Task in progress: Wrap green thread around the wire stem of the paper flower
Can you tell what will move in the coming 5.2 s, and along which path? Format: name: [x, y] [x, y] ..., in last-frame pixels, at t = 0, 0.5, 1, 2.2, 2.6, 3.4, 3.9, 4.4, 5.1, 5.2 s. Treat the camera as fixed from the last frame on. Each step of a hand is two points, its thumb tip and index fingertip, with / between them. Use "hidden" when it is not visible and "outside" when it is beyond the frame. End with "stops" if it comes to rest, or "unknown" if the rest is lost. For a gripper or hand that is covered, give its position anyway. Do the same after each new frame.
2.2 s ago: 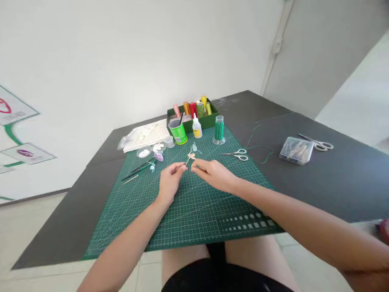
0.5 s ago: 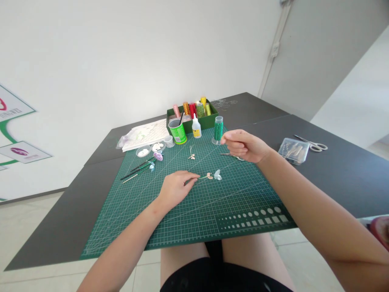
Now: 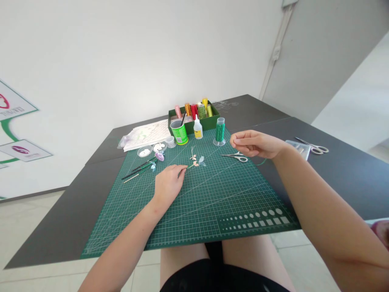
blue and peach paper flower on wire stem: [195, 164] [203, 180] [149, 135] [190, 151] [195, 153] [198, 162] [218, 183] [221, 186] [204, 164] [192, 154]
green thread: [234, 146] [244, 137] [260, 130] [223, 140] [251, 150] stops
left hand: [183, 169]/[187, 168] [192, 185]/[194, 184] [154, 148]/[153, 148] [186, 165]/[187, 161] [190, 167]/[191, 163] [192, 170]/[192, 170] [205, 187]/[207, 189] [207, 190]/[208, 193] [194, 172]/[195, 168] [185, 165]/[185, 161]
right hand: [233, 143]/[234, 148] [250, 129]/[254, 132] [277, 126]/[276, 130] [226, 131]/[227, 140] [200, 159]/[193, 157] [197, 168]/[197, 172] [203, 158]/[198, 158] [202, 157]/[198, 157] [204, 161]/[204, 164] [210, 156]/[209, 160]

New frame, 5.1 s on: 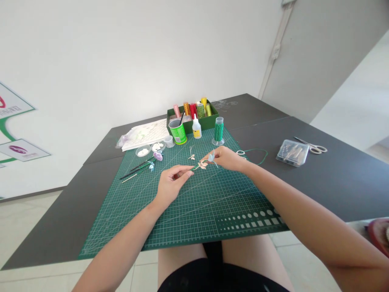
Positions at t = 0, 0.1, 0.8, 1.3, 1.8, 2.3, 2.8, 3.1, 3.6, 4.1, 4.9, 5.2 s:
blue and peach paper flower on wire stem: [202, 164] [190, 153] [124, 111] [192, 51] [197, 82] [239, 154] [249, 124] [192, 68] [193, 90] [243, 156] [270, 135] [211, 67]
green thread: [251, 149] [250, 149] [253, 128] [252, 136] [246, 173] [271, 188] [264, 192] [290, 181] [204, 177] hidden [282, 180] [283, 182]
left hand: [192, 172]/[193, 168] [183, 165]/[183, 160] [132, 130]/[130, 126] [169, 90]/[177, 78] [172, 111]/[180, 112] [195, 159]/[202, 170] [184, 151]/[190, 157] [142, 119]/[158, 105] [156, 124]/[170, 115] [199, 161]/[217, 164] [195, 155]/[205, 156] [160, 121]/[175, 104]
right hand: [203, 161]/[202, 163] [209, 156]/[207, 160] [286, 126]/[287, 133] [191, 78]/[174, 76] [201, 121]/[191, 128] [228, 113]/[222, 103] [202, 106]/[193, 113] [198, 141]/[198, 154] [251, 209]/[222, 216] unknown

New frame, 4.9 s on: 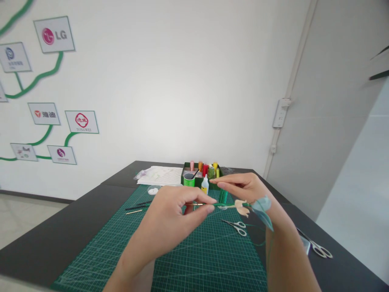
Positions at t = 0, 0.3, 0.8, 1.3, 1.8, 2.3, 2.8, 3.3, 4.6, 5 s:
blue and peach paper flower on wire stem: [243, 208] [223, 173] [200, 152] [202, 147] [209, 148] [202, 144] [222, 158] [233, 174] [141, 125] [211, 150]
green thread: [255, 242] [255, 242] [231, 172] [227, 170] [232, 173] [230, 179] [239, 193] [232, 195] hidden [257, 228]
left hand: [210, 205]/[214, 208] [199, 185]/[206, 179] [182, 167]/[187, 161] [186, 163]/[190, 157] [193, 163]/[196, 158] [191, 160]/[193, 155] [206, 171]/[209, 165] [212, 183]/[219, 181] [148, 150]/[145, 144] [195, 166]/[198, 159]
right hand: [216, 184]/[210, 183] [213, 201]/[206, 202] [241, 177]/[236, 183] [247, 187]/[247, 195] [240, 187]/[232, 177] [243, 196]/[231, 185] [231, 168]/[221, 152] [229, 163]/[227, 170] unknown

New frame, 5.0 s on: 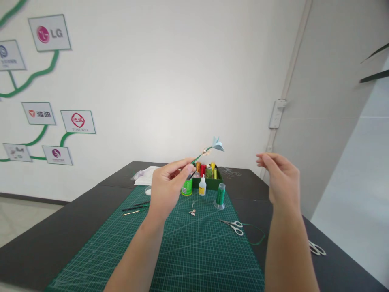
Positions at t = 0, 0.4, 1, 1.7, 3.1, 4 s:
blue and peach paper flower on wire stem: [207, 151] [230, 162] [228, 164] [210, 156] [155, 132] [183, 146]
green thread: [253, 227] [188, 237] [194, 205] [198, 177] [209, 165] [241, 195]
left hand: [191, 166]/[194, 159] [208, 176]/[215, 168] [210, 175]/[215, 168] [194, 169]/[198, 163] [151, 152]/[149, 144] [171, 159]/[173, 154]
right hand: [262, 156]/[259, 157] [216, 172]/[218, 176] [218, 174]/[217, 176] [206, 180]/[202, 187] [229, 168]/[226, 174] [263, 181]/[257, 177]

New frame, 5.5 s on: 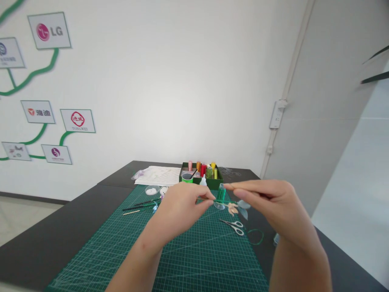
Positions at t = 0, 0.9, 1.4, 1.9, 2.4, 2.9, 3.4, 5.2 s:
blue and peach paper flower on wire stem: [233, 207] [211, 208] [187, 203] [187, 160] [207, 155] [207, 154] [226, 203] [149, 130]
green thread: [253, 235] [231, 250] [265, 198] [252, 219] [230, 254] [230, 255] [231, 252] hidden
left hand: [210, 200]/[215, 207] [193, 199]/[203, 204] [168, 197]/[174, 204] [177, 169]/[178, 171] [197, 168]/[198, 162] [196, 166]/[198, 160] [204, 197]/[208, 204] [148, 153]/[146, 145]
right hand: [231, 191]/[225, 189] [233, 169]/[228, 177] [300, 157]/[301, 161] unknown

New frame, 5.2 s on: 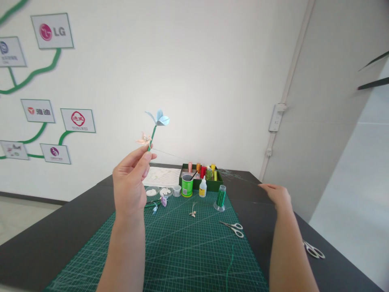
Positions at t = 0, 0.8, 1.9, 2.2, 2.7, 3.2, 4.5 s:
blue and peach paper flower on wire stem: [153, 131] [216, 160] [233, 226] [242, 228] [197, 151] [165, 136] [209, 157]
green thread: hidden [232, 260] [232, 260] [240, 194] [232, 187] [222, 167] [219, 208]
left hand: [151, 154]/[150, 146] [199, 172]/[203, 166] [208, 213]/[212, 221] [212, 214]/[218, 217] [183, 165]/[185, 159] [159, 155]/[158, 148] [194, 169]/[197, 165]

